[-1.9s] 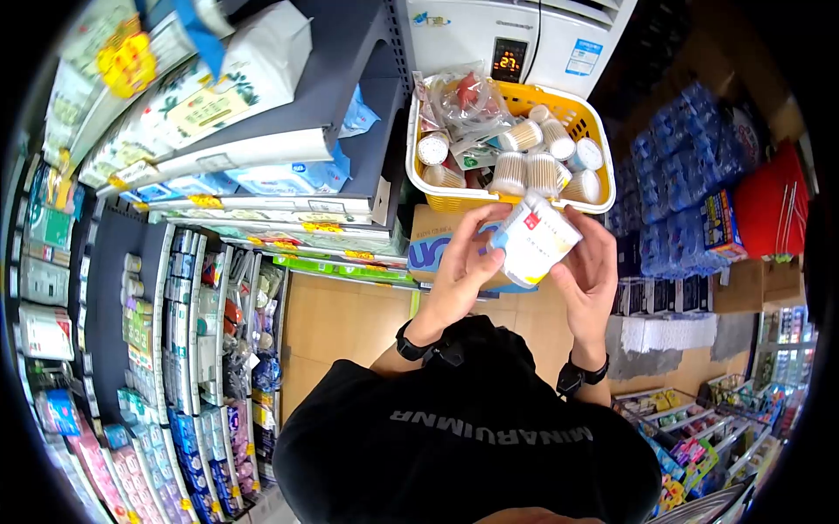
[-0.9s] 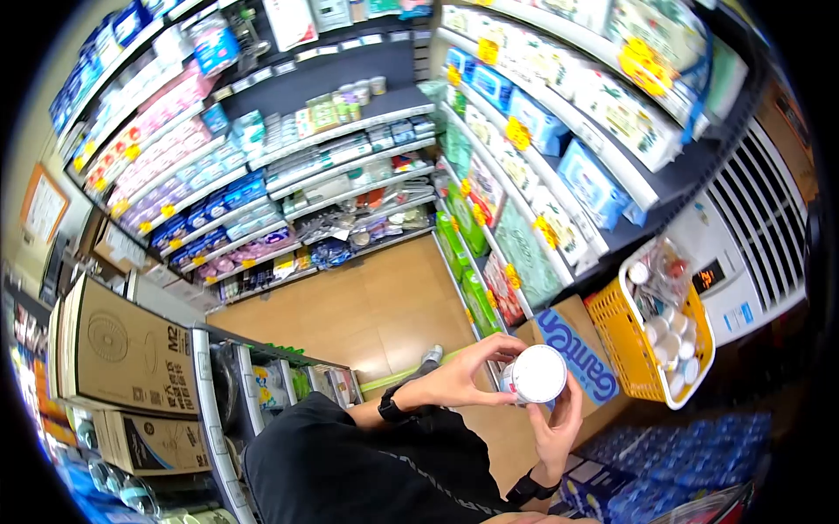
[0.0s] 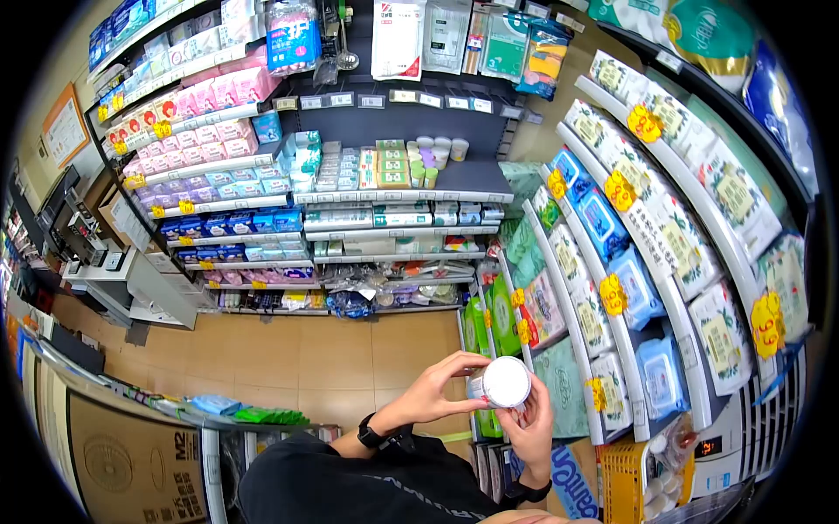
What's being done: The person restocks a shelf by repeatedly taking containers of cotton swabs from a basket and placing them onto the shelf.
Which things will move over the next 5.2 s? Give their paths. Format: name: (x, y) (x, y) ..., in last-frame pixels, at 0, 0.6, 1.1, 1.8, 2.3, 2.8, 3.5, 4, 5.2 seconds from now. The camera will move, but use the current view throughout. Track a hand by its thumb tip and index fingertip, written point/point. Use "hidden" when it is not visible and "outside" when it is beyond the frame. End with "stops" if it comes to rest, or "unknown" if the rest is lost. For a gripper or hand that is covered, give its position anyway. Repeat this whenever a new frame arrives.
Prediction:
round clear tub of cotton swabs: (501, 384) (468, 301) (473, 221) (467, 171) (461, 166) (458, 168) (456, 161) stops
left hand: (484, 407)/(490, 363) (453, 306)/(452, 273) (463, 219)/(460, 194) (464, 169)/(456, 161) (452, 167)/(448, 163) (446, 166)/(443, 165) (442, 170)/(440, 167) (439, 170)/(440, 167) (512, 328)/(516, 312)
right hand: (496, 411)/(523, 372) (463, 316)/(486, 279) (470, 223)/(487, 198) (465, 169)/(478, 156) (456, 163)/(469, 152) (453, 162)/(466, 152) (455, 160)/(472, 150) (472, 180)/(476, 166) (532, 350)/(547, 323)

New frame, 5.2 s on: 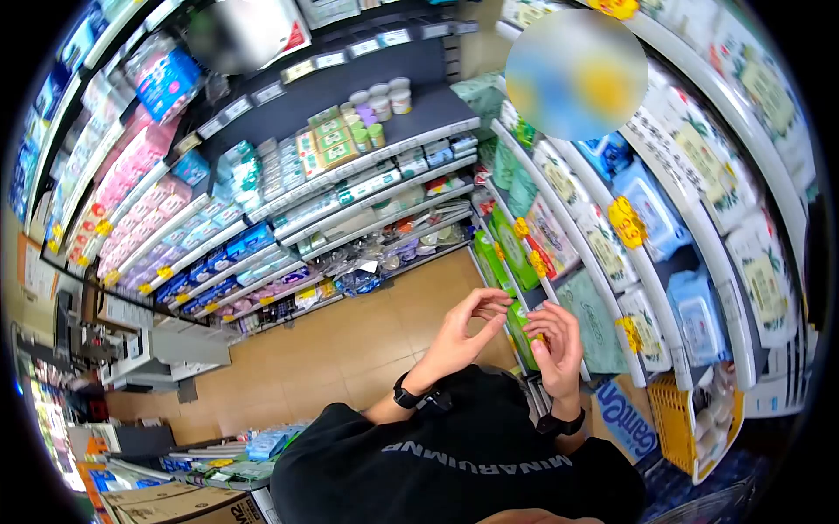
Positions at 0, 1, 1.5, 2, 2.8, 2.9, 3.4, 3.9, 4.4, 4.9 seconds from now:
round clear tub of cotton swabs: hidden (717, 448) (717, 448) (717, 448) (717, 448) (717, 448) (718, 447) (720, 445) (734, 454) (733, 462)
left hand: (503, 319)/(505, 296) (641, 482)/(652, 471) (644, 515)/(654, 507) (659, 500)/(667, 492) (708, 457)/(713, 449) (711, 456)/(716, 448) (717, 452)/(723, 443) (718, 449)/(724, 440) (718, 452)/(724, 442) (721, 471)/(732, 452)
right hand: (533, 342)/(547, 302) (646, 514)/(668, 502) outside outside (710, 478)/(723, 472) (715, 471)/(728, 465) (713, 450)/(731, 443) (716, 451)/(731, 443) (731, 460)/(745, 455) (728, 477)/(740, 469)

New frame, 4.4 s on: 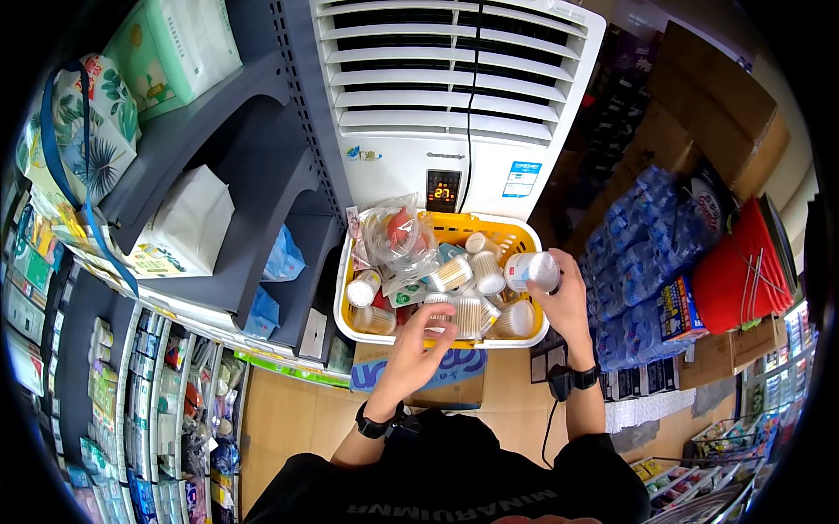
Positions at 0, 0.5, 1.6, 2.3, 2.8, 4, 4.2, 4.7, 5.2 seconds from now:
round clear tub of cotton swabs: (532, 272) (516, 298) (461, 367) (332, 445) (313, 468) (313, 479) (310, 477) (301, 481) (279, 491)
left hand: (453, 332)/(453, 312) (487, 342)/(477, 307) (433, 406)/(417, 379) (307, 469)/(289, 440) (308, 505)/(275, 448) (261, 474)/(303, 441) (261, 479)/(295, 436) (296, 518)/(250, 445) outside/(230, 463)
right hand: (533, 285)/(551, 253) (529, 322)/(547, 284) (490, 400)/(507, 335) (344, 490)/(377, 442) (316, 504)/(341, 482) (316, 517)/(337, 490) (317, 516)/(340, 483) (310, 519)/(329, 460) (281, 521)/(294, 464)

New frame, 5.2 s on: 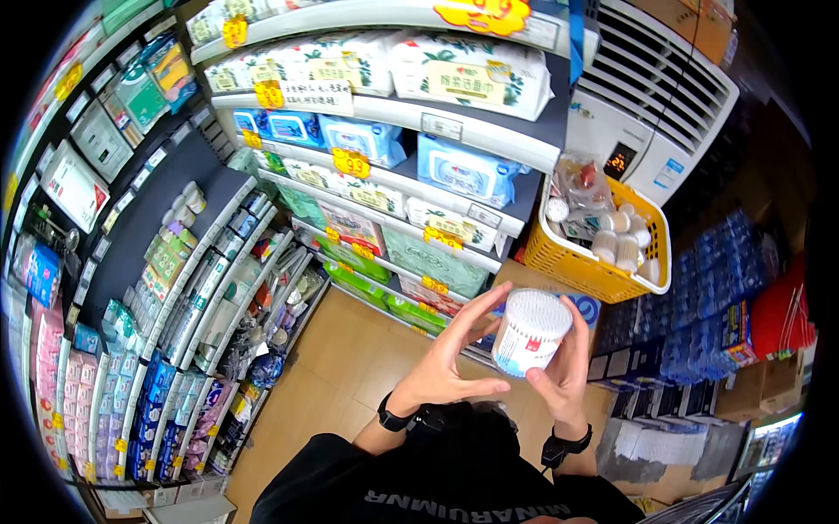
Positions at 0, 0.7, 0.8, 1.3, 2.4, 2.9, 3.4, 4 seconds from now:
round clear tub of cotton swabs: (531, 333) (428, 352) (398, 357) (293, 335) (213, 264) (208, 242) (183, 212) (185, 208)
left hand: (509, 386)/(499, 289) (420, 390)/(397, 331) (395, 395)/(366, 340) (296, 368)/(266, 329) (214, 283)/(197, 264) (208, 259)/(193, 243) (180, 226)/(171, 216) (161, 223)/(156, 222)
right hand: (526, 372)/(564, 297) (432, 394)/(456, 317) (410, 396)/(424, 319) (314, 362)/(306, 299) (226, 283)/(218, 243) (218, 259)/(213, 221) (191, 224)/(187, 198) (188, 216)/(186, 195)

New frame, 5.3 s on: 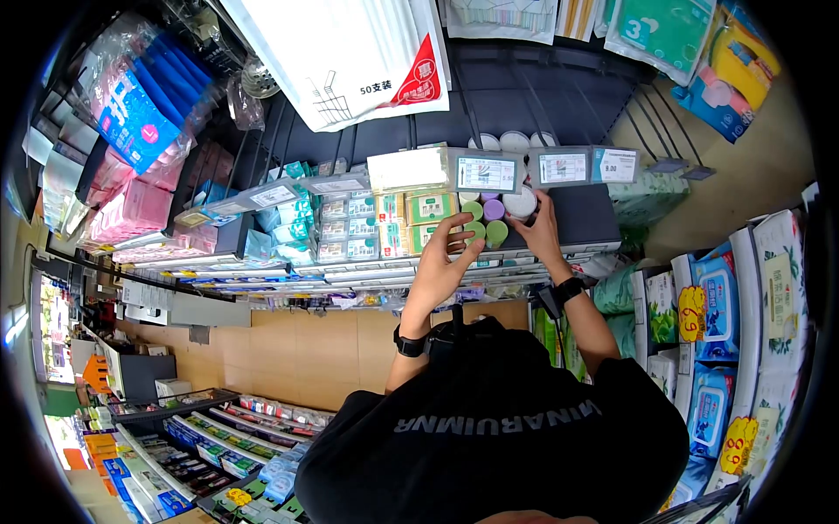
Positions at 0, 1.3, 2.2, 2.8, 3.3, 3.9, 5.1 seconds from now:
round clear tub of cotton swabs: (519, 204) (510, 231) stops
left hand: (481, 243)/(472, 217) (446, 383)/(443, 360) (461, 495)/(463, 482) outside/(449, 511) outside outside outside
right hand: (511, 218)/(533, 190) (537, 386)/(557, 347) (522, 513)/(546, 495) outside outside outside outside

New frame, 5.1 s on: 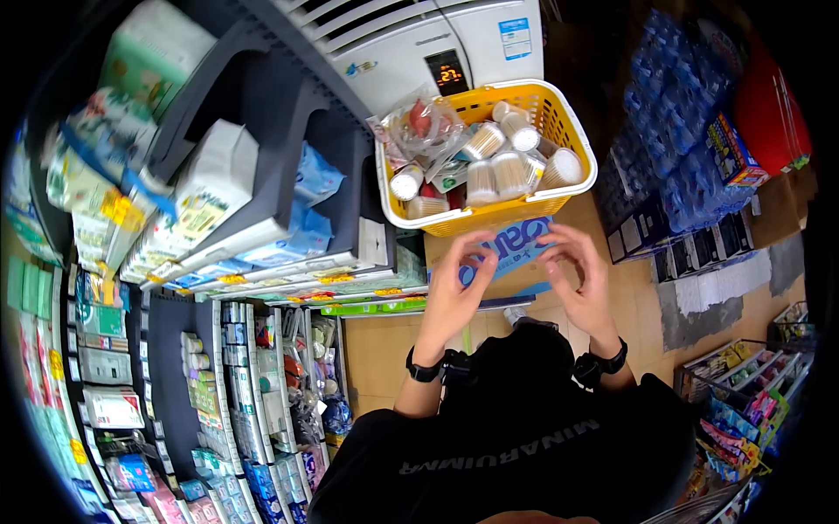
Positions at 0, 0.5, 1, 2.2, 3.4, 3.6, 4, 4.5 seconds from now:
round clear tub of cotton swabs: (561, 169) (563, 168) (562, 172) (548, 130) (508, 189) (508, 190) (503, 182) (515, 180)
left hand: (496, 260)/(489, 236) (575, 179)/(567, 137) (569, 182)/(565, 137) (564, 123)/(524, 86) (489, 212)/(452, 176) (487, 211)/(453, 174) (469, 194)/(454, 172) (510, 201)/(467, 163)
right hand: (549, 265)/(552, 227) (611, 198)/(613, 171) (613, 185)/(614, 160) (599, 169)/(601, 139) (538, 191)/(528, 145) (538, 190)/(527, 143) (533, 200)/(533, 133) (523, 207)/(537, 136)

